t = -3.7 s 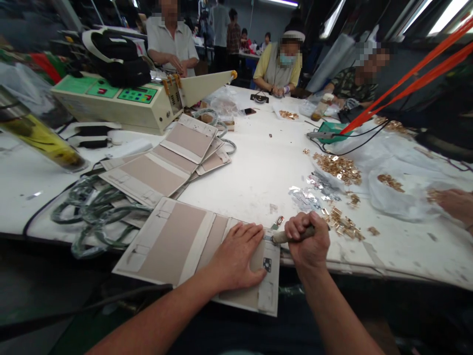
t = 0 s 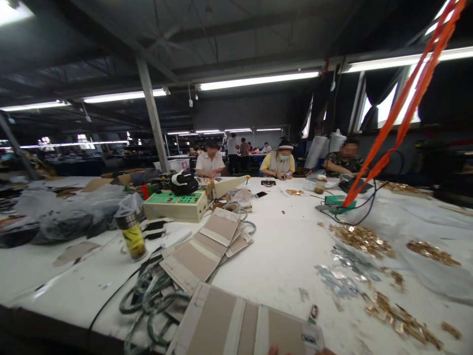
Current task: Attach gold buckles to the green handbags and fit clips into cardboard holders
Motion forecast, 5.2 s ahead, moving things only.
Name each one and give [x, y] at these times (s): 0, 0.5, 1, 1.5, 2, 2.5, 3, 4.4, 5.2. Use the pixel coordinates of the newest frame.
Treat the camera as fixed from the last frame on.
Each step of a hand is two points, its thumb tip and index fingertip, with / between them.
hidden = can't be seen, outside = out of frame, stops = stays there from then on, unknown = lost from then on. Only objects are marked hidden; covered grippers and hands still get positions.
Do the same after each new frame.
wooden-handled hand tool: hidden hidden outside outside [332, 349] [360, 354] outside [326, 349] [303, 321]

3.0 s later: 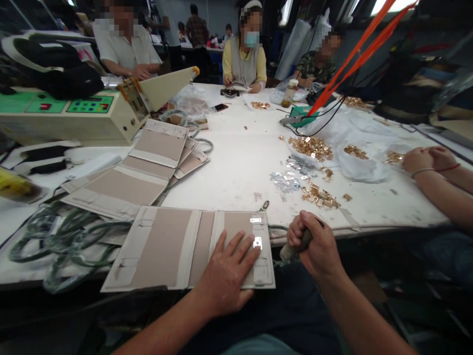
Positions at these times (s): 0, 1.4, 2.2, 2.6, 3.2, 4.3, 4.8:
beige handbag panel with green handles: [198, 248] [197, 251] [198, 252] [196, 249] [194, 252] [203, 267] [237, 266]
wooden-handled hand tool: [299, 243] [266, 241] [249, 228] [273, 239] [316, 293] hidden hidden
left hand: [251, 286]/[261, 249] [254, 288]/[261, 254] [250, 289]/[259, 255] [253, 288]/[261, 254] [243, 283]/[261, 256] [262, 276]/[277, 273] unknown
right hand: [302, 213]/[304, 231] [275, 213]/[277, 231] [234, 218]/[248, 238] [271, 217]/[276, 238] [302, 262]/[301, 285] unknown

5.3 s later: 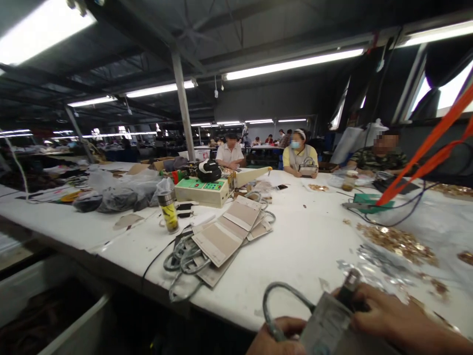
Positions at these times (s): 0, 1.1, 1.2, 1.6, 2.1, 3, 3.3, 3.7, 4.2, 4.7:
beige handbag panel with green handles: [336, 335] outside outside outside outside outside outside outside outside [371, 348]
wooden-handled hand tool: hidden [340, 312] [338, 316] [341, 318] [314, 294] [323, 310] [345, 308] [329, 306] [321, 307] [314, 320]
left hand: [298, 345]/[305, 320] [317, 335]/[313, 337] [317, 335]/[313, 337] [316, 334]/[313, 334] [318, 335]/[313, 334] [320, 338]/[315, 339] [322, 343]/[316, 346] [291, 333]/[271, 313] [298, 321]/[304, 298] [296, 324]/[300, 298]

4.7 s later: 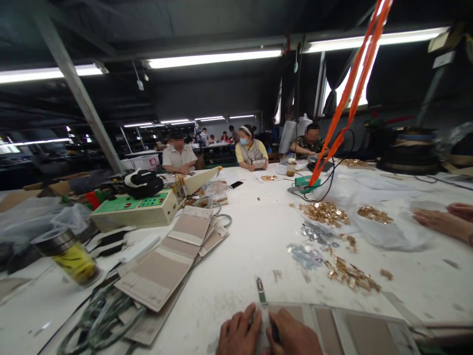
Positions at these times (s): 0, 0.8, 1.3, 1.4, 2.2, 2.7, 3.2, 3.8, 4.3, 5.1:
beige handbag panel with green handles: [321, 335] outside outside outside outside outside outside outside [319, 335] outside
wooden-handled hand tool: [275, 331] [309, 271] [312, 260] [313, 261] [276, 307] [277, 305] [279, 303] [274, 309] [274, 310] [282, 304]
small silver metal plate: hidden hidden hidden [305, 259] [263, 310] [266, 310] [267, 311] [265, 314] [266, 313] [269, 313]
left hand: [259, 345]/[259, 313] [263, 347]/[264, 313] [265, 348]/[264, 313] [265, 349]/[264, 313] [272, 354]/[265, 315] [272, 354]/[265, 315] outside/[265, 315] outside/[265, 316] outside/[263, 317] [265, 323]/[268, 318]
right hand: [276, 331]/[267, 325] [303, 274]/[302, 273] [311, 263]/[310, 264] [312, 264]/[311, 266] [272, 317]/[269, 323] [275, 317]/[270, 321] [277, 318]/[272, 321] [272, 317]/[270, 323] [270, 316]/[270, 322] [280, 321]/[276, 321]

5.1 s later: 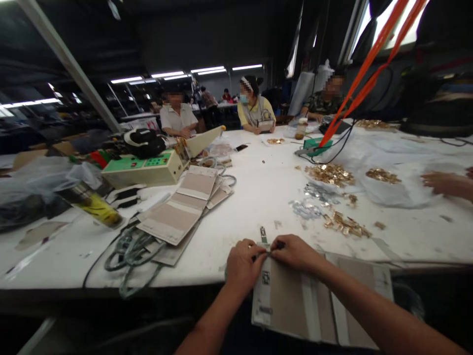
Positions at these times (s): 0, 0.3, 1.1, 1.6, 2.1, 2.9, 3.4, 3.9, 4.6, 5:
beige handbag panel with green handles: [321, 296] [322, 298] [318, 292] [319, 292] [320, 295] [265, 263] [267, 261] [269, 260] [318, 298] [316, 298]
wooden-handled hand tool: [279, 245] [283, 248] [281, 248] [279, 249] [279, 250] [274, 253] [276, 248] [280, 242] [275, 237] [273, 238]
left hand: [264, 257]/[267, 254] [266, 255]/[268, 253] [267, 254]/[268, 252] [264, 253]/[266, 252] [260, 252]/[259, 244] [259, 263]/[254, 263] unknown

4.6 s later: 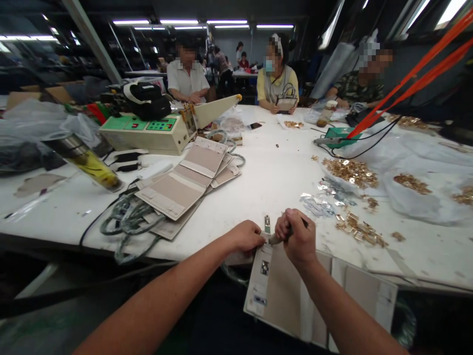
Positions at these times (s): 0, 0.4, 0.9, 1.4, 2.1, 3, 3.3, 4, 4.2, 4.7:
beige handbag panel with green handles: [319, 299] [320, 300] [319, 303] [318, 302] [317, 302] [289, 256] [283, 213] [276, 155] stops
wooden-handled hand tool: [287, 232] [284, 233] [268, 224] [265, 228] [273, 233] [327, 262] [312, 229] [293, 183] [263, 179] [227, 174]
beige handbag panel with green handles: [185, 176] [185, 176] [185, 176] [185, 176] [185, 176] [185, 176] [185, 176] [185, 176] [185, 176] [176, 184]
left hand: [262, 243]/[258, 246] [262, 243]/[258, 244] [262, 243]/[258, 244] [263, 243]/[259, 243] [260, 240]/[257, 244] [267, 242]/[267, 245] [232, 199]/[233, 196] [205, 208]/[207, 198] [207, 212]/[210, 203] [214, 218]/[212, 211]
right hand: [289, 209]/[290, 229] [278, 214]/[283, 234] [256, 212]/[266, 233] [252, 219]/[262, 237] [269, 216]/[276, 235] [314, 265]/[307, 259] unknown

